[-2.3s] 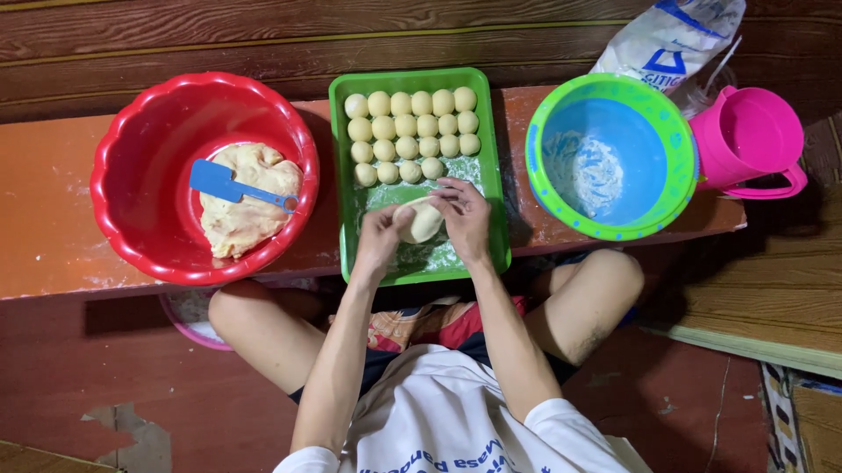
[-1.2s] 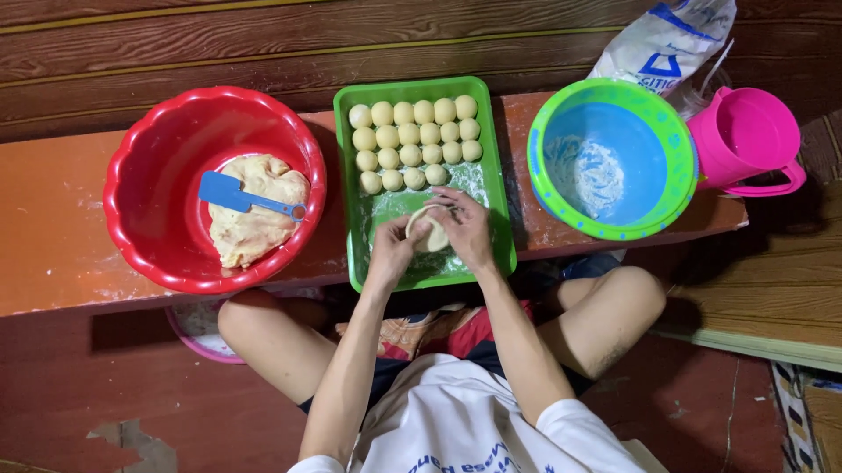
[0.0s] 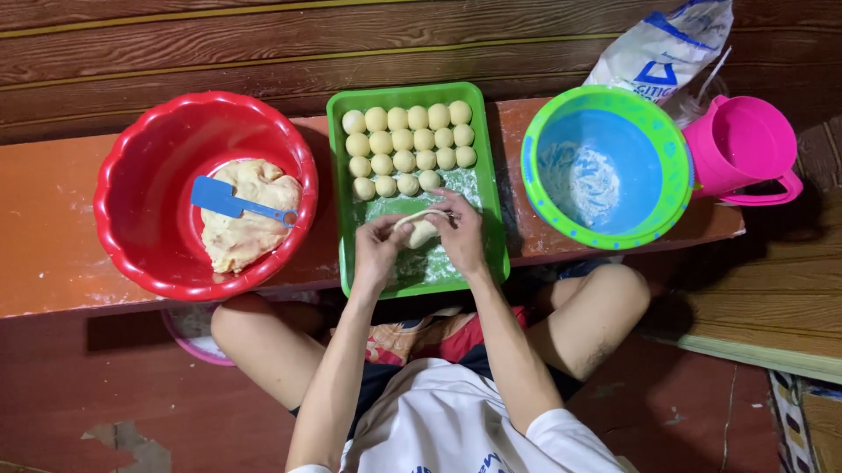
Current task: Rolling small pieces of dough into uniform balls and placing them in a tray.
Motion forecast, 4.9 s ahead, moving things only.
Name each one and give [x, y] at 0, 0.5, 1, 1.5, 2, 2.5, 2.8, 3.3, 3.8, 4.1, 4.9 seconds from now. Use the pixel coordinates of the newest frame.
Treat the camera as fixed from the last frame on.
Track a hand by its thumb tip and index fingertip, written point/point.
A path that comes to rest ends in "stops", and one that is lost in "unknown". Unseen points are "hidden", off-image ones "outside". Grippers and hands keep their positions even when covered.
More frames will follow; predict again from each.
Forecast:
small piece of pale dough: [420, 230] [411, 231] [410, 242] [419, 228] [428, 229] [418, 221] [412, 219] [416, 225] [427, 222] [427, 218] [419, 213]
left hand: [415, 229]/[413, 222] [400, 222]/[399, 215] [400, 225]/[400, 223] [424, 235]/[425, 231] [424, 227]/[426, 229] [413, 219]/[417, 226] [407, 211]/[411, 213] [409, 213]/[409, 209] [426, 221]/[426, 223] [420, 216]/[422, 220] [410, 200]/[414, 201]

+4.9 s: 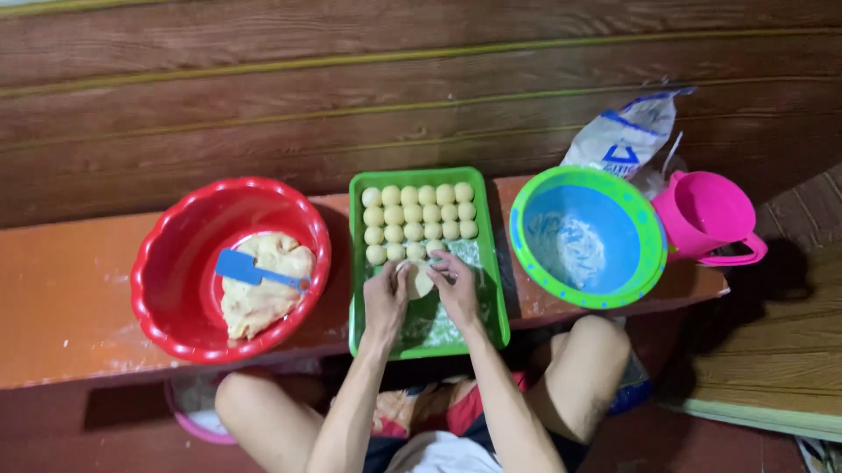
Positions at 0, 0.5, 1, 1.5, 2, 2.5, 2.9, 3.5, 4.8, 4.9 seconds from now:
small piece of pale dough: [417, 279] [410, 275] [404, 280] [415, 295] [410, 288] [441, 283] [431, 286] stops
left hand: [409, 266]/[413, 267] [405, 277]/[404, 271] [400, 275]/[402, 274] [404, 295]/[405, 286] [394, 281]/[396, 277] [393, 287]/[387, 273] [391, 306]/[394, 292] [390, 306]/[397, 296] [425, 331]/[444, 298] [422, 330]/[443, 299]
right hand: [429, 271]/[432, 252] [424, 270]/[427, 250] [415, 264]/[414, 247] [423, 282]/[422, 266] [421, 280]/[430, 258] [449, 277]/[449, 264] [445, 294]/[433, 278] [445, 311]/[425, 296] [458, 278]/[453, 261] [458, 276]/[452, 262]

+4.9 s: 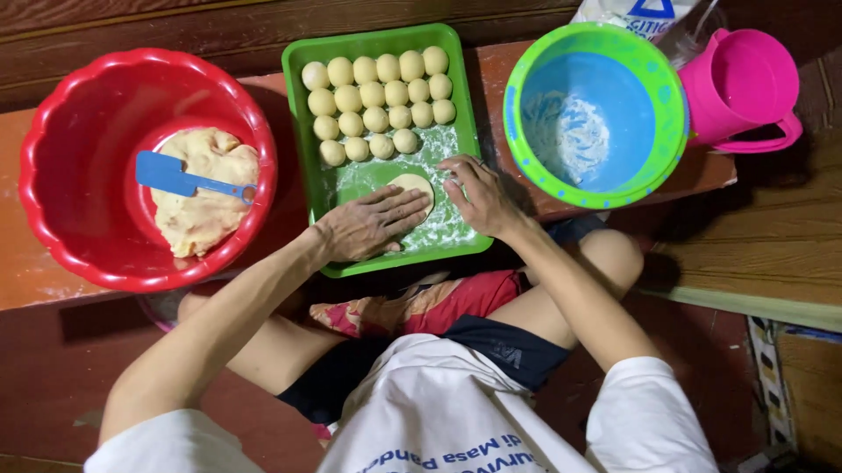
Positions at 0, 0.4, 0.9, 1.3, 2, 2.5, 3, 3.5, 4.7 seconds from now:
small piece of pale dough: [409, 197] [411, 199] [407, 195] [408, 195] [409, 193] [411, 186] [409, 195] [412, 191] [374, 188]
left hand: [402, 246]/[425, 210] [412, 248]/[432, 209] [420, 252]/[436, 199] [420, 253]/[435, 197] [385, 235]/[382, 218] [385, 234]/[382, 220] [378, 231]/[372, 211] [376, 224]/[372, 210] [319, 158]/[379, 136]
right hand: [443, 183]/[436, 165] [450, 176]/[439, 169] [442, 177]/[436, 176] [443, 179]/[436, 177] [423, 224]/[410, 205] [412, 230]/[401, 210] [422, 187]/[421, 169] [423, 194]/[428, 181] [370, 211]/[375, 209]

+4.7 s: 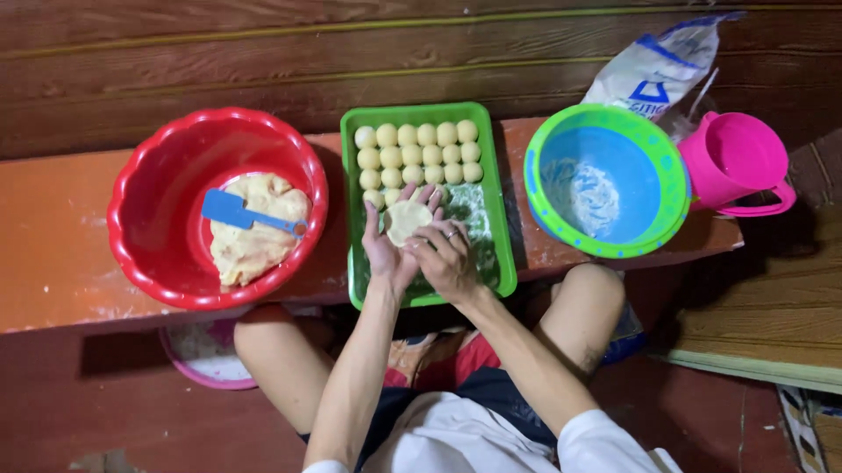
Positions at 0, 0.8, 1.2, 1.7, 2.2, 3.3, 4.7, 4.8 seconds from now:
small piece of pale dough: [408, 222] [400, 213] [397, 214] [400, 216] [406, 220] [390, 221] [405, 222] [404, 222]
left hand: [365, 195]/[413, 180] [348, 193]/[403, 164] [339, 198]/[401, 163] [344, 197]/[404, 163] [350, 195]/[408, 168] [335, 206]/[387, 172] [350, 199]/[414, 178] [351, 198]/[414, 177]
right hand: [404, 241]/[408, 239] [403, 222]/[424, 209] [388, 221]/[420, 215] [394, 224]/[436, 205] [384, 232]/[427, 195] [410, 235]/[407, 206] [410, 224]/[413, 225] [400, 233]/[409, 221]

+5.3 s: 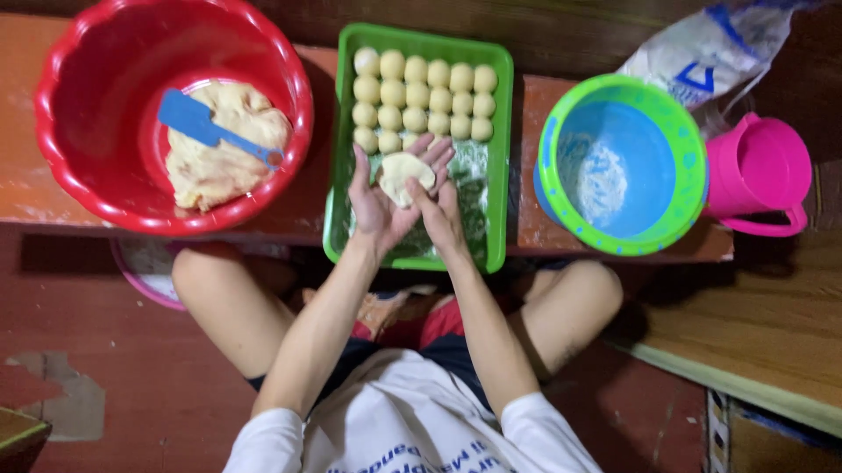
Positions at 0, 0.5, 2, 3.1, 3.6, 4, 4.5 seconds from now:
small piece of pale dough: [407, 177] [400, 182] [411, 193] [411, 198] [405, 197] [408, 198] [412, 200]
left hand: [347, 143]/[428, 133] [345, 144]/[421, 135] [379, 141]/[449, 160] [368, 155]/[441, 148] [373, 141]/[442, 160] [368, 148]/[436, 151] [368, 155]/[436, 156]
right hand: [404, 177]/[413, 176] [434, 165]/[413, 171] [439, 152]/[428, 170] [417, 169]/[417, 189] [404, 183]/[401, 173] [394, 186]/[428, 151] [401, 182]/[420, 149]

